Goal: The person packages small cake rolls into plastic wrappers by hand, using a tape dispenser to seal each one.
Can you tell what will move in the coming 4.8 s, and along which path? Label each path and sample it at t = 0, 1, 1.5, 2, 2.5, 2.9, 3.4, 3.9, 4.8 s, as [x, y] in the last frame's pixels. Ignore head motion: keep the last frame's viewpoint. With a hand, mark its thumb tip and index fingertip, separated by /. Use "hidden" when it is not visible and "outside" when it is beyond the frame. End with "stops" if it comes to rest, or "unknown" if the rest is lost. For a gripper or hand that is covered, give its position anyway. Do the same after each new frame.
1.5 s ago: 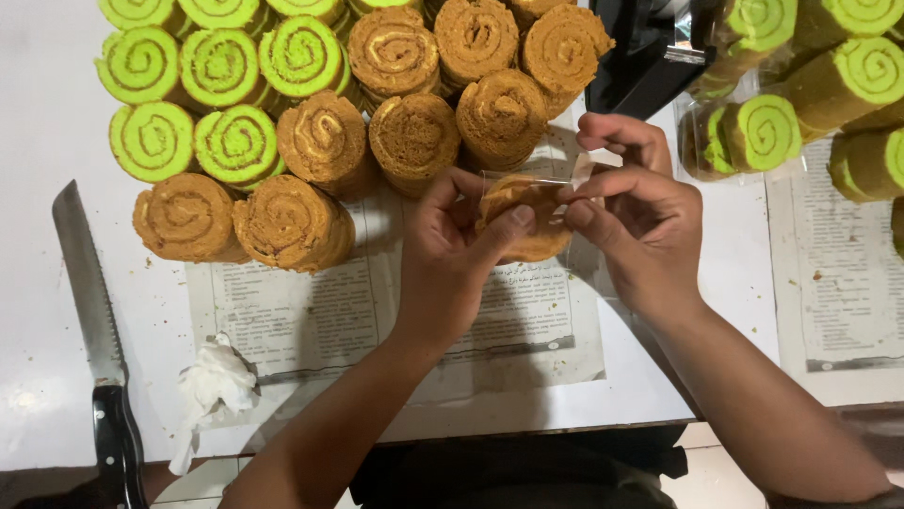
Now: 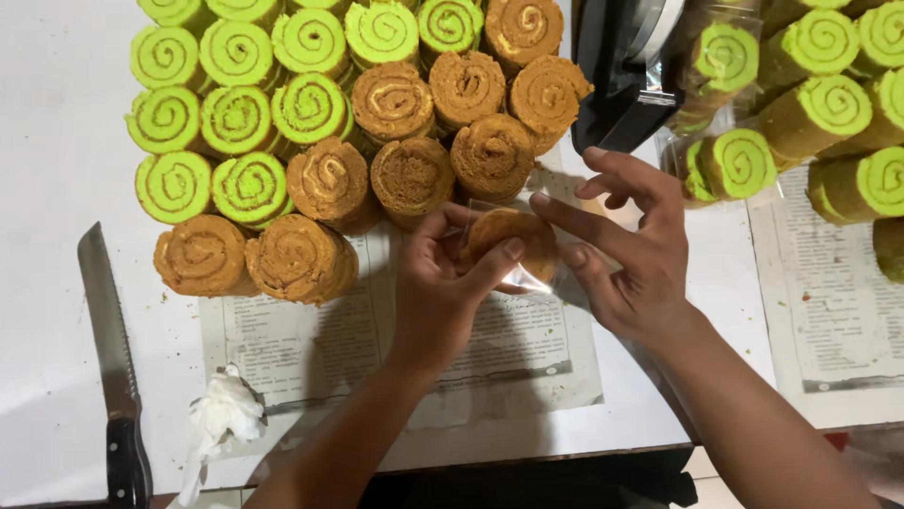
brown cake roll slice in clear wrapper: [510, 249] [541, 269] [526, 255] [562, 217] outside outside outside outside hidden
left hand: [517, 246]/[493, 238] [541, 277]/[548, 257] [537, 275]/[493, 208] [552, 301]/[489, 193] [622, 355]/[595, 341] [602, 323]/[579, 312] [608, 314]/[578, 308] [602, 309]/[570, 308] [604, 324]/[576, 289]
right hand: [579, 244]/[544, 202] [580, 245]/[578, 224] [546, 280]/[547, 247] [589, 232]/[606, 177] outside outside outside outside [649, 307]/[645, 272]

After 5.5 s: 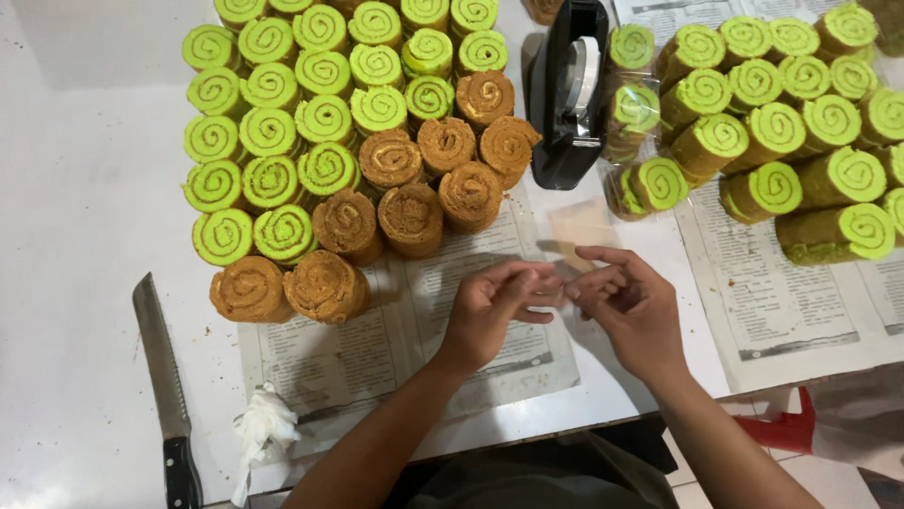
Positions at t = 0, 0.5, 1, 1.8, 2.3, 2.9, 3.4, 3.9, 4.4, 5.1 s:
brown cake roll slice: [470, 192] [470, 192] [471, 196] [512, 254] [531, 245] [506, 248] [512, 250] [509, 249] [487, 233] [507, 238]
clear plastic wrapper: [557, 287] [515, 319] [472, 335] [498, 334] [519, 239] [498, 243] [501, 238] [496, 223] [471, 214] [494, 214]
left hand: [535, 275]/[552, 267] [501, 288]/[524, 281] [447, 336]/[470, 316] [478, 291]/[500, 284] [505, 219]/[515, 215] [508, 251]/[500, 213] [511, 251]/[499, 208] [507, 249]/[498, 206] [488, 235]/[481, 196] [515, 263]/[502, 206]
right hand: [572, 293]/[587, 252] [578, 268]/[594, 219] [454, 237]/[481, 159] [513, 296]/[515, 218] [538, 299]/[533, 208] [503, 287]/[494, 211] [509, 293]/[493, 219] [515, 300]/[502, 227] [515, 281]/[519, 263] [522, 251]/[520, 200]

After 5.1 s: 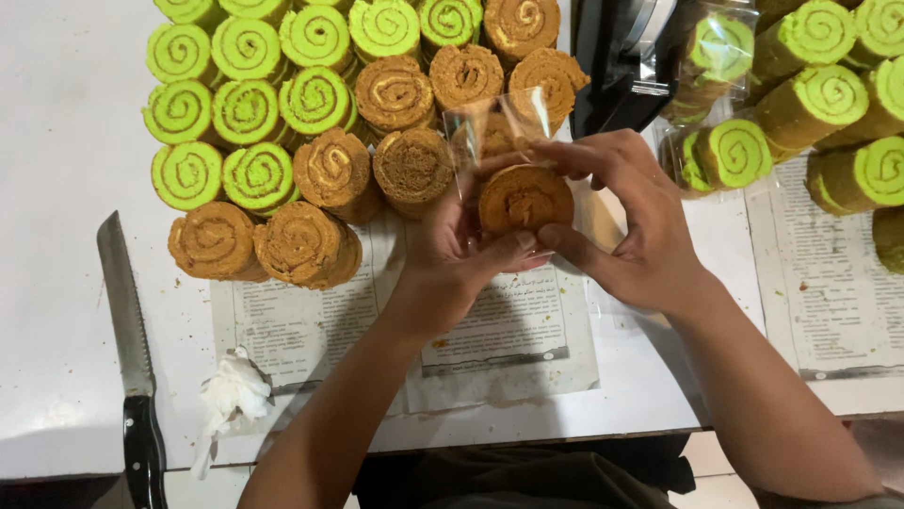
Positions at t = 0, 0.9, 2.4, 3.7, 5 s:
brown cake roll slice: [525, 206] [529, 217] [526, 203] [523, 201] [517, 190]
clear plastic wrapper: [511, 173] [516, 193] [516, 200] [521, 208] [517, 201]
left hand: [531, 240]/[522, 163] [536, 241]/[538, 175] [532, 224]/[517, 151] [532, 224]/[522, 165] [523, 198]/[520, 176]
right hand: [542, 225]/[548, 156] [544, 228]/[591, 101] [540, 216]/[541, 206] [554, 212]/[565, 170] [536, 225]/[534, 191]

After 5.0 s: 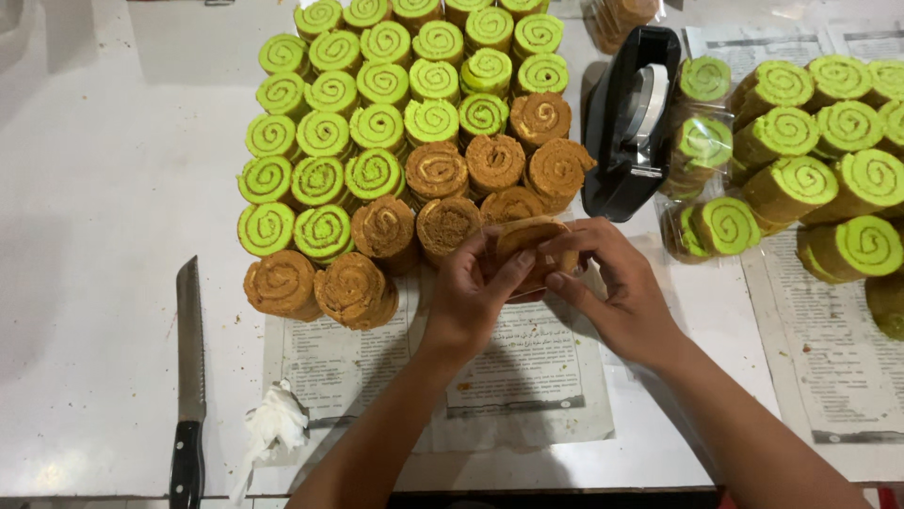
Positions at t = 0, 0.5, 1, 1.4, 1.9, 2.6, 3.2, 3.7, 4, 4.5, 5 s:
left hand: [539, 255]/[536, 238] [540, 260]/[535, 240] [549, 269]/[541, 239] stops
right hand: [549, 278]/[548, 250] [551, 275]/[552, 252] [560, 264]/[558, 247] [562, 262]/[559, 246] [563, 264]/[563, 254] [563, 264]/[564, 254] [561, 268]/[559, 254] [562, 267]/[561, 254] [560, 268]/[561, 254] [558, 277]/[561, 254] [567, 266]/[561, 253]

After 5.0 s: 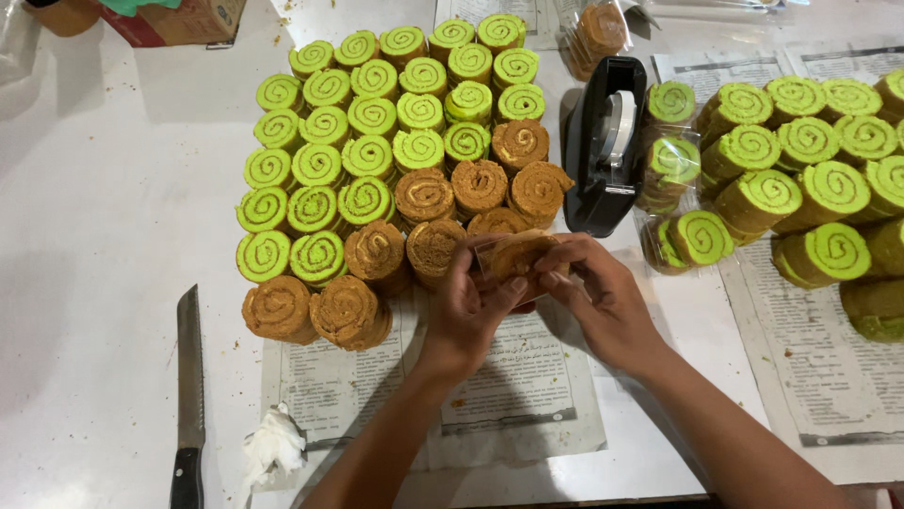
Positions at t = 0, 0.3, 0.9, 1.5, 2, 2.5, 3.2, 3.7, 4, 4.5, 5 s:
brown cake roll slice: [518, 260] [534, 263] [535, 266] [531, 276] [522, 275] [521, 276] [520, 273] [515, 266] [518, 268] [521, 270] [536, 277]
clear plastic wrapper: [514, 262] [530, 265] [532, 269] [531, 272] [524, 274] [523, 274] [521, 272] [516, 265] [521, 266] [523, 269] [537, 277]
left hand: [526, 282]/[513, 240] [536, 287]/[516, 244] [539, 293]/[523, 269] [547, 303]/[534, 274] [534, 295]/[524, 270] [534, 291]/[518, 260] [534, 288]/[518, 261] [532, 287]/[513, 259] [539, 292]/[519, 261] [545, 298]/[520, 265] [551, 307]/[528, 278]
right hand: [548, 279]/[542, 268] [548, 279]/[576, 239] [548, 275]/[549, 249] [540, 281]/[560, 233] [645, 159]/[650, 163] [620, 171]/[620, 186] [613, 227]/[613, 235] [546, 278]/[581, 205] [546, 282]/[585, 209] [544, 281]/[582, 211] [539, 285]/[592, 208]

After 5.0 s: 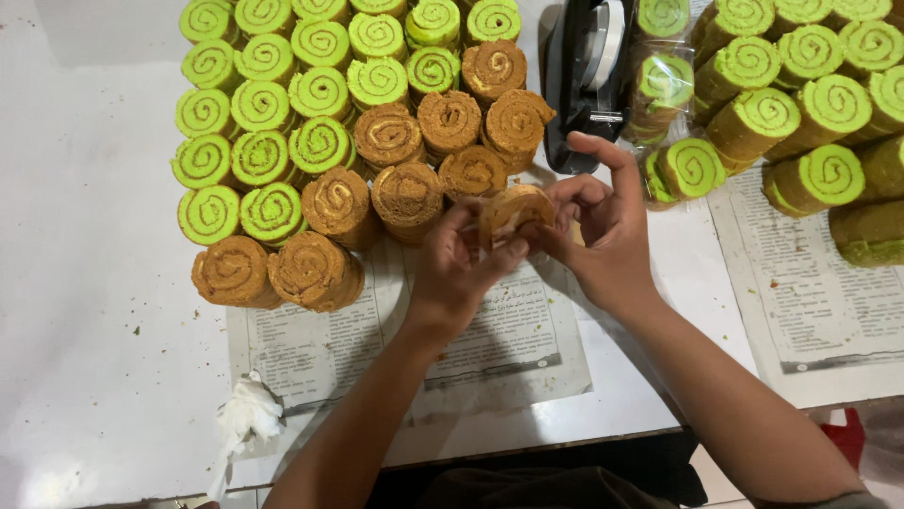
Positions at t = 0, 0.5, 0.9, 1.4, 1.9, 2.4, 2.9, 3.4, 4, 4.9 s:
brown cake roll slice: [516, 219] [517, 223] [513, 224] [492, 216] [501, 231] [512, 236] [492, 242] [483, 229] [503, 236] [519, 256]
clear plastic wrapper: [517, 219] [519, 223] [515, 224] [498, 215] [504, 228] [512, 234] [492, 240] [486, 229] [507, 235] [519, 254]
left hand: [533, 251]/[508, 221] [529, 246]/[513, 227] [529, 258]/[508, 225] [518, 240]/[488, 215] [531, 250]/[494, 227] [529, 263]/[506, 236] [501, 241]/[487, 236] [495, 236]/[475, 233] [517, 245]/[494, 230] [523, 266]/[517, 243]
right hand: [519, 228]/[576, 136] [525, 234]/[586, 131] [523, 234]/[581, 137] [531, 232]/[536, 216] [519, 236]/[531, 216] [529, 240]/[542, 230] [540, 253]/[534, 226] [526, 241]/[522, 199] [552, 215]/[563, 206] [557, 242]/[571, 232]

